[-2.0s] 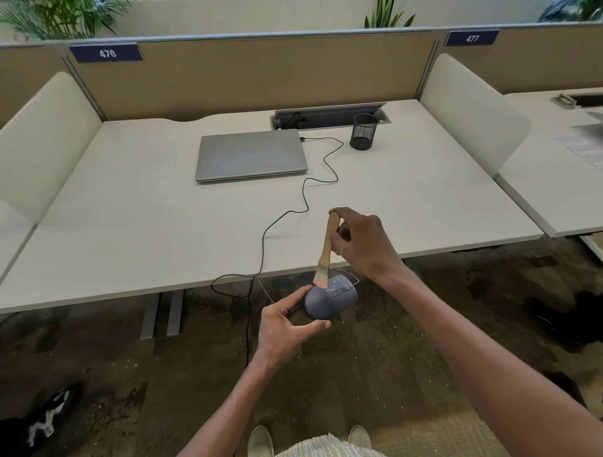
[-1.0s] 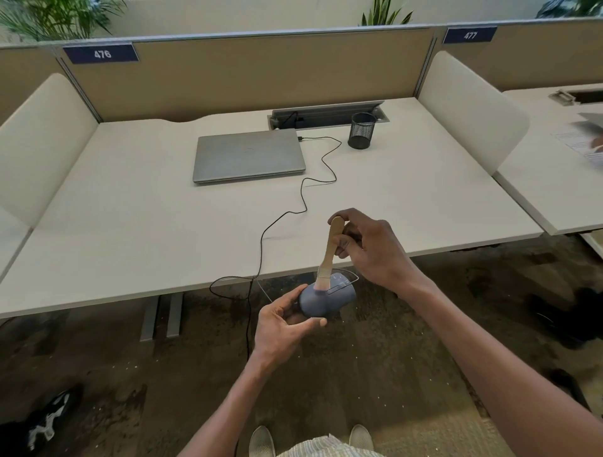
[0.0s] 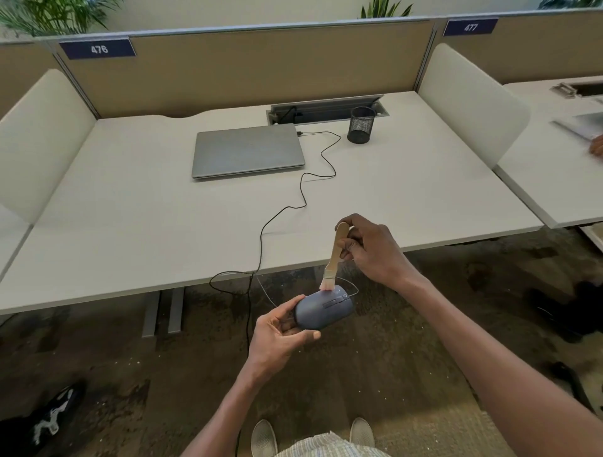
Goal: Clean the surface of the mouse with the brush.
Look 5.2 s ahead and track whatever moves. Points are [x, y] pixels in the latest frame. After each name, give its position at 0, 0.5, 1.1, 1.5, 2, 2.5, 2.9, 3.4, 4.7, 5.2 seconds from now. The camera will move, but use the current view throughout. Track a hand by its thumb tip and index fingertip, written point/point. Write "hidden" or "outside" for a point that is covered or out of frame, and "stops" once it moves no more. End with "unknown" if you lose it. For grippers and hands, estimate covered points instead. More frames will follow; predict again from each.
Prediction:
blue-gray wired mouse: [324, 308] [323, 310] [319, 311] [320, 311] [324, 316] [324, 315] [324, 311] [321, 305] [321, 284] [315, 288]
small wooden-handled brush: [335, 256] [339, 257] [357, 261] [357, 255] [341, 254] [327, 263] [322, 261] [346, 246] [318, 252] [305, 281]
left hand: [320, 334]/[302, 297] [316, 337]/[304, 299] [313, 339]/[298, 299] [314, 339]/[299, 299] [317, 341]/[305, 301] [316, 343]/[305, 302] [316, 339]/[305, 298] [314, 333]/[298, 294] [316, 309]/[300, 275] [314, 307]/[301, 279]
right hand: [345, 239]/[339, 232] [350, 240]/[343, 233] [370, 245]/[362, 239] [375, 240]/[366, 236] [350, 237]/[348, 222] [330, 244]/[334, 237] [329, 240]/[330, 232] [354, 228]/[352, 214] [331, 239]/[320, 230] [313, 272]/[303, 268]

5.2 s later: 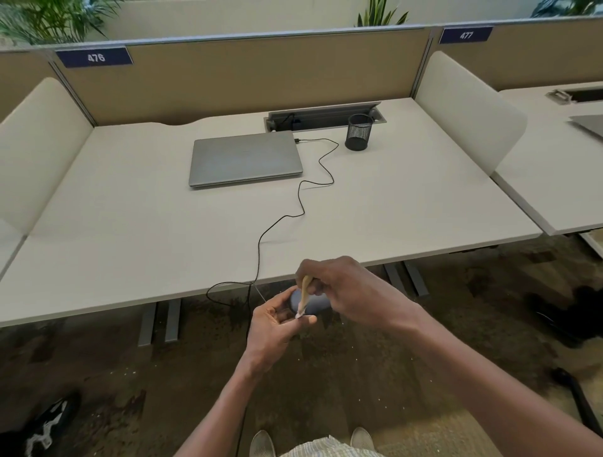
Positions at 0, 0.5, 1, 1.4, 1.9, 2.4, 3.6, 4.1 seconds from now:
blue-gray wired mouse: [314, 300] [312, 295] [313, 289] [311, 287] [315, 288] [317, 295] stops
small wooden-handled brush: [303, 296] [304, 284] [316, 266] [332, 262] [313, 258] [314, 253] [333, 242] [344, 245]
left hand: [313, 319]/[299, 290] [313, 313]/[294, 285] [313, 312]/[295, 280] [311, 310]/[293, 278] [314, 310]/[298, 279] [315, 321]/[295, 286] stops
right hand: [311, 286]/[301, 282] [314, 273]/[305, 265] [324, 252]/[318, 243] [336, 253]/[337, 243] [314, 247]/[311, 221] [317, 233]/[314, 217] [342, 225]/[343, 209] [352, 230]/[353, 209]

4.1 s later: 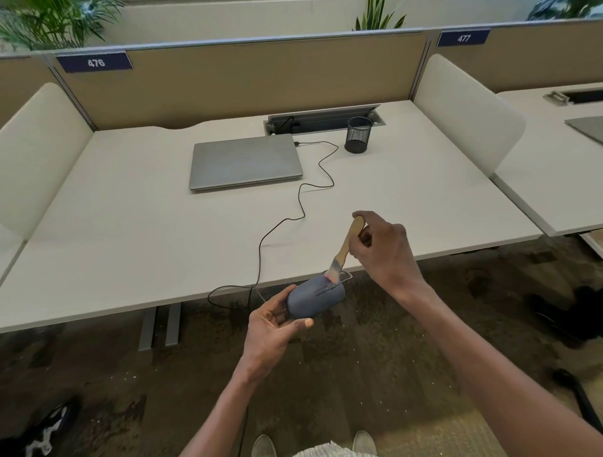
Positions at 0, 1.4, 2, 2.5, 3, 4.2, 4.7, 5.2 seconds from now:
blue-gray wired mouse: [316, 297] [308, 284] [302, 280] [300, 282] [298, 281] [300, 283] [301, 283] [302, 288]
small wooden-handled brush: [346, 248] [337, 249] [337, 268] [330, 292] [348, 276] [358, 273] [361, 256] [359, 256]
left hand: [313, 322]/[294, 287] [307, 310]/[288, 278] [302, 304]/[284, 273] [302, 305]/[284, 274] [301, 305]/[282, 274] [299, 309]/[282, 276] [300, 311]/[282, 276] [299, 316]/[281, 280]
right hand: [353, 233]/[354, 212] [359, 242]/[345, 238] [357, 257]/[341, 256] [346, 288]/[327, 288] [361, 279]/[360, 266] [379, 272]/[368, 265] [372, 248]/[374, 241] [375, 248]/[375, 240]

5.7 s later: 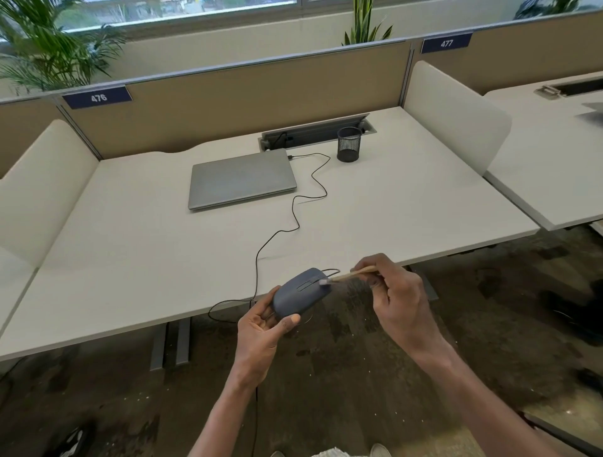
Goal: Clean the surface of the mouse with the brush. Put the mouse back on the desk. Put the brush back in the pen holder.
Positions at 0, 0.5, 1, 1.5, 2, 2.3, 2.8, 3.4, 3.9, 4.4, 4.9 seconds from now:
blue-gray wired mouse: [301, 293] [316, 287] [344, 271] [367, 224] [356, 190] [350, 193] [350, 195] [349, 204] stops
small wooden-handled brush: [349, 275] [363, 304] [427, 279] [458, 237] [441, 177] [435, 175] [428, 158] [408, 152] [398, 153] [389, 144] [376, 117]
left hand: [302, 319]/[284, 286] [319, 310]/[295, 281] [352, 296]/[319, 273] [389, 243]/[348, 233] [372, 201]/[342, 197] [365, 200]/[340, 198] [364, 202]/[343, 200] [364, 210]/[343, 210] [365, 210]/[337, 215] [371, 202]/[333, 207] [363, 208]/[340, 209]
right hand: [362, 279]/[359, 267] [379, 303]/[369, 296] [441, 284]/[438, 270] [470, 243]/[469, 228] [452, 178]/[450, 170] [444, 175]/[443, 167] [437, 157]/[435, 152] [418, 149]/[416, 145] [407, 150]/[405, 145] [397, 142]/[395, 137] [382, 112]/[383, 109]

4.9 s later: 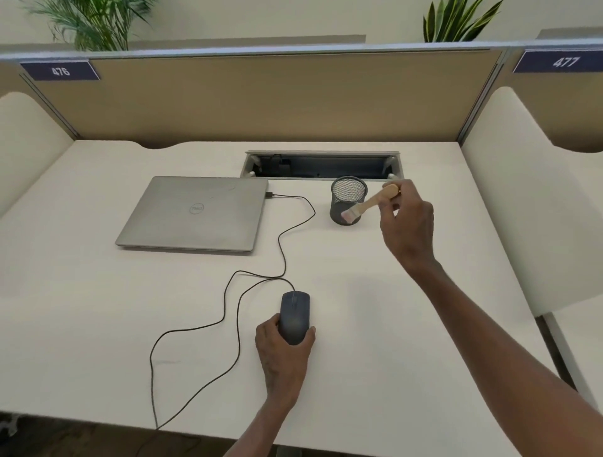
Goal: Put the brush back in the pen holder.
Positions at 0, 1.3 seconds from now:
small wooden-handled brush: [370, 203] [352, 194]
right hand: [384, 197]/[387, 190] [364, 175]/[357, 158]

